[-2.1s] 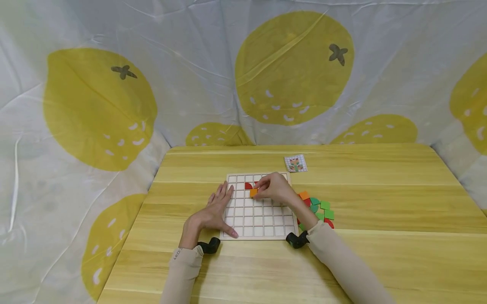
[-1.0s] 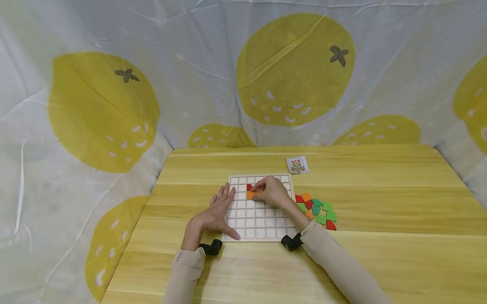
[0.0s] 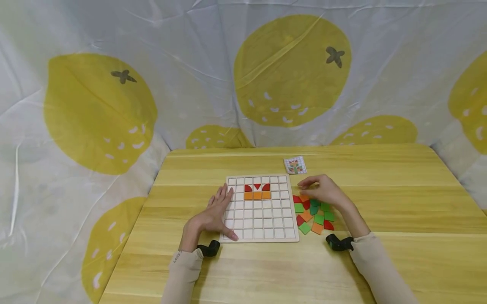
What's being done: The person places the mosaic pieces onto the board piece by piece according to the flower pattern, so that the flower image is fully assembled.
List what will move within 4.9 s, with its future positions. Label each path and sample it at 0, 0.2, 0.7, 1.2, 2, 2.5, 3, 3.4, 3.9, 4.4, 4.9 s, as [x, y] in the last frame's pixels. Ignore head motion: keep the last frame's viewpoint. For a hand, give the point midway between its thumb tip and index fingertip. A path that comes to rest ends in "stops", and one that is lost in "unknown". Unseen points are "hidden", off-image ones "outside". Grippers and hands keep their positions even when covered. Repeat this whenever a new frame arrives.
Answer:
teal quarter-circle tile: [315, 203] [315, 203] [315, 203] [315, 203] [315, 203] [314, 202] [314, 201] [315, 201] [314, 199] [310, 195] hidden
right hand: [295, 190] [299, 194] [300, 198] [299, 198] [300, 199] [310, 201] [314, 201] [313, 203] [310, 202] [302, 195] [300, 197]

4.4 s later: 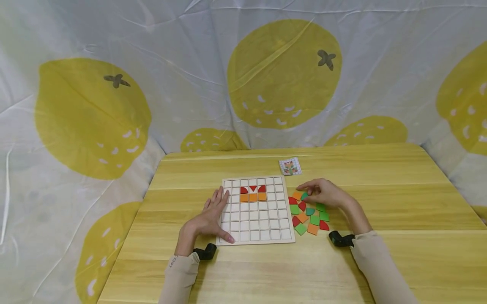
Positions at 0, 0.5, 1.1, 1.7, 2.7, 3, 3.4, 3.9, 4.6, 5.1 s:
orange square tile: [298, 194] [298, 198] [296, 194] [268, 201] [255, 206] stops
right hand: [297, 196] [295, 198] [293, 196] [265, 202] [252, 208] [250, 208] [253, 206] [290, 191] [298, 198] [297, 198]

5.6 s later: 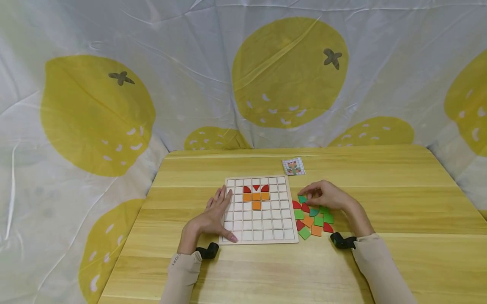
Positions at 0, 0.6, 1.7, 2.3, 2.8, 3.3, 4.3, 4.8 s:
teal quarter-circle tile: [302, 198] [302, 198] [305, 193] [281, 199] [267, 204] stops
right hand: [298, 200] [298, 201] [301, 193] [278, 199] [263, 204] [262, 205] [287, 199] [309, 208]

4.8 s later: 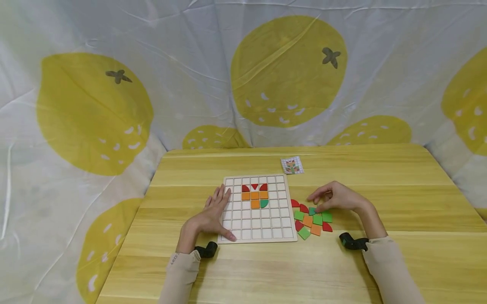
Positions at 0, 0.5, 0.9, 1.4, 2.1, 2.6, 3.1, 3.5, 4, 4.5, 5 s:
teal quarter-circle tile: [312, 211] [311, 211] [311, 211] [310, 200] [308, 197] [297, 194] [251, 203] [246, 204] stops
right hand: [308, 206] [307, 211] [307, 212] [307, 203] [306, 198] [294, 197] [248, 205] [242, 206] [243, 206] [265, 195] [294, 192]

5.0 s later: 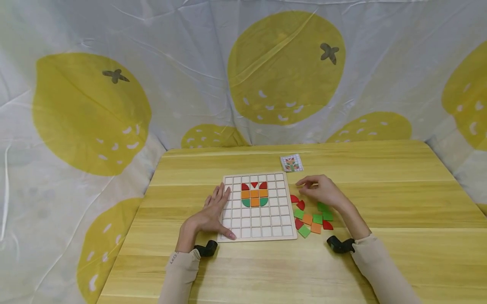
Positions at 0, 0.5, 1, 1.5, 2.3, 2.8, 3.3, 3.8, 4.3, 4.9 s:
green square tile: [323, 207] [322, 207] [314, 198] [309, 193] [291, 192] [257, 210] stops
right hand: [293, 190] [313, 202] [312, 200] [307, 196] [288, 195] [254, 212] [254, 211] [253, 212] [256, 206] [307, 199]

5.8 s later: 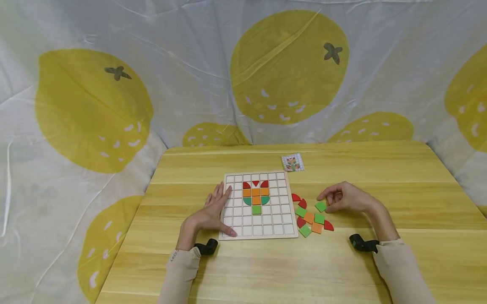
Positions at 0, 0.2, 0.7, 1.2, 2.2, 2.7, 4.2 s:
green square tile: [321, 206] [321, 206] [317, 196] [287, 199] [257, 219] stops
right hand: [319, 208] [319, 208] [315, 199] [284, 203] [254, 221] [259, 215] [301, 195]

